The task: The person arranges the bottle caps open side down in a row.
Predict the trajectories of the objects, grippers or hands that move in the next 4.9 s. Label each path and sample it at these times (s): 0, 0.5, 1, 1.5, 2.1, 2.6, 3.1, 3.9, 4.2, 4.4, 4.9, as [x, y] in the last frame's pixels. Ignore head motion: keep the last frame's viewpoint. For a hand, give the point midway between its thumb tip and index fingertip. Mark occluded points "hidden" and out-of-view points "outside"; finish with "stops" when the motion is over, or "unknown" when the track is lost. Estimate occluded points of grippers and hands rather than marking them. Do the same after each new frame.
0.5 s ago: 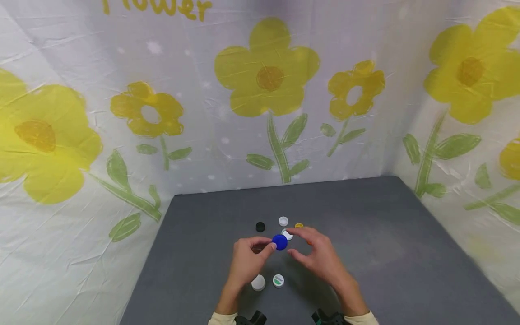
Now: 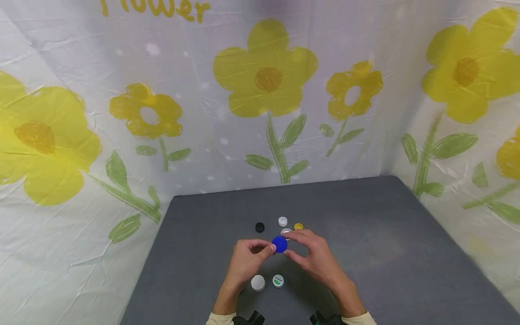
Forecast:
large blue bottle cap: [279, 244] [284, 240] [291, 241] [299, 256] [299, 267] [300, 273] stops
left hand: [271, 246] [274, 238] [283, 242] [290, 256] [291, 267] [292, 272] [291, 273] [260, 234] [254, 228] [252, 227] [250, 225]
right hand: [278, 244] [283, 240] [288, 242] [297, 257] [298, 266] [299, 273] [300, 275] [281, 237] [274, 228] [269, 225] [261, 224]

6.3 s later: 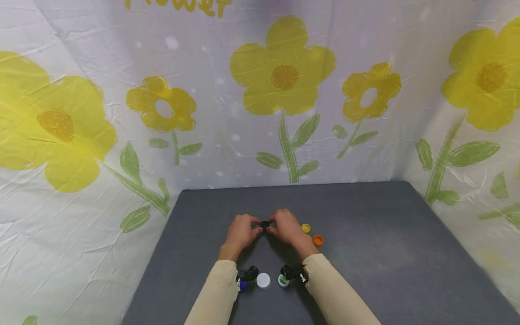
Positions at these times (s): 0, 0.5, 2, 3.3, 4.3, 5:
black bottle cap: [265, 224] [263, 223] [265, 226] [256, 230] [241, 259] [242, 263]
left hand: [256, 225] [255, 225] [257, 226] [248, 230] [234, 259] [234, 250]
right hand: [264, 225] [262, 224] [264, 224] [254, 230] [240, 257] [248, 249]

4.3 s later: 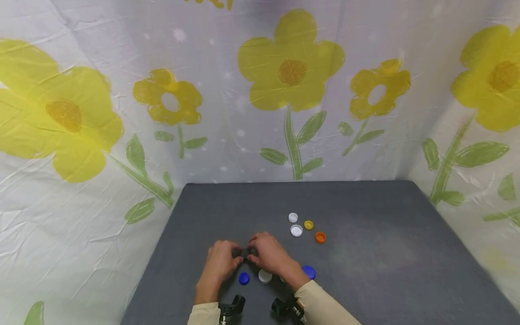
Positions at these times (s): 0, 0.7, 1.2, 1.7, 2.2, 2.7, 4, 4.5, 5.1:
white bottle cap: hidden hidden hidden [297, 231] [297, 231] [296, 230] [290, 220] [286, 223] [284, 222]
left hand: [237, 253] [238, 245] [259, 222] [280, 220] [285, 226] [287, 231] [282, 220] [277, 223] [276, 221]
right hand: [243, 252] [251, 244] [280, 219] [295, 218] [296, 227] [295, 231] [288, 219] [285, 223] [284, 222]

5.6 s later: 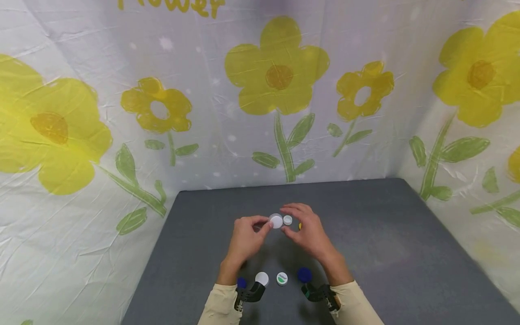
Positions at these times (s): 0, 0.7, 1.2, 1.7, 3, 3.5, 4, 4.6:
white bottle cap: [276, 221] [274, 221] [269, 226] [262, 239] [260, 258] stops
left hand: [268, 222] [264, 220] [261, 226] [255, 241] [252, 259] [258, 238] [283, 225] [305, 233]
right hand: [276, 220] [273, 222] [268, 226] [261, 239] [259, 257] [272, 240] [300, 223] [314, 228]

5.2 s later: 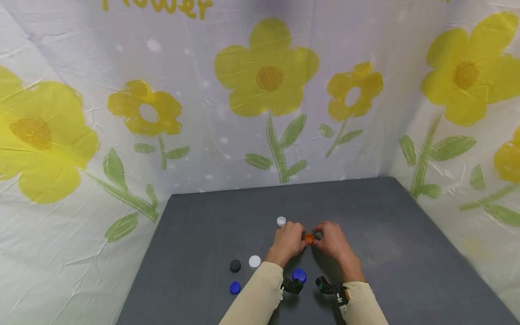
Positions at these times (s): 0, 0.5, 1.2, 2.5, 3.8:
orange bottle cap: [309, 239] [309, 239] [301, 232] [287, 236] [283, 229]
left hand: [300, 238] [301, 238] [294, 230] [280, 235] [275, 231]
right hand: [307, 236] [305, 239] [299, 231] [285, 236] [280, 231]

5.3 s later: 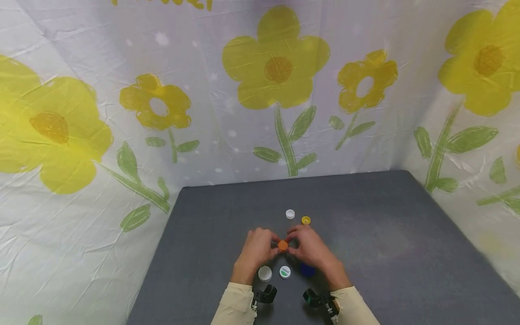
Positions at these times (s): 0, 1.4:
left hand: [276, 245] [289, 218]
right hand: [281, 246] [304, 219]

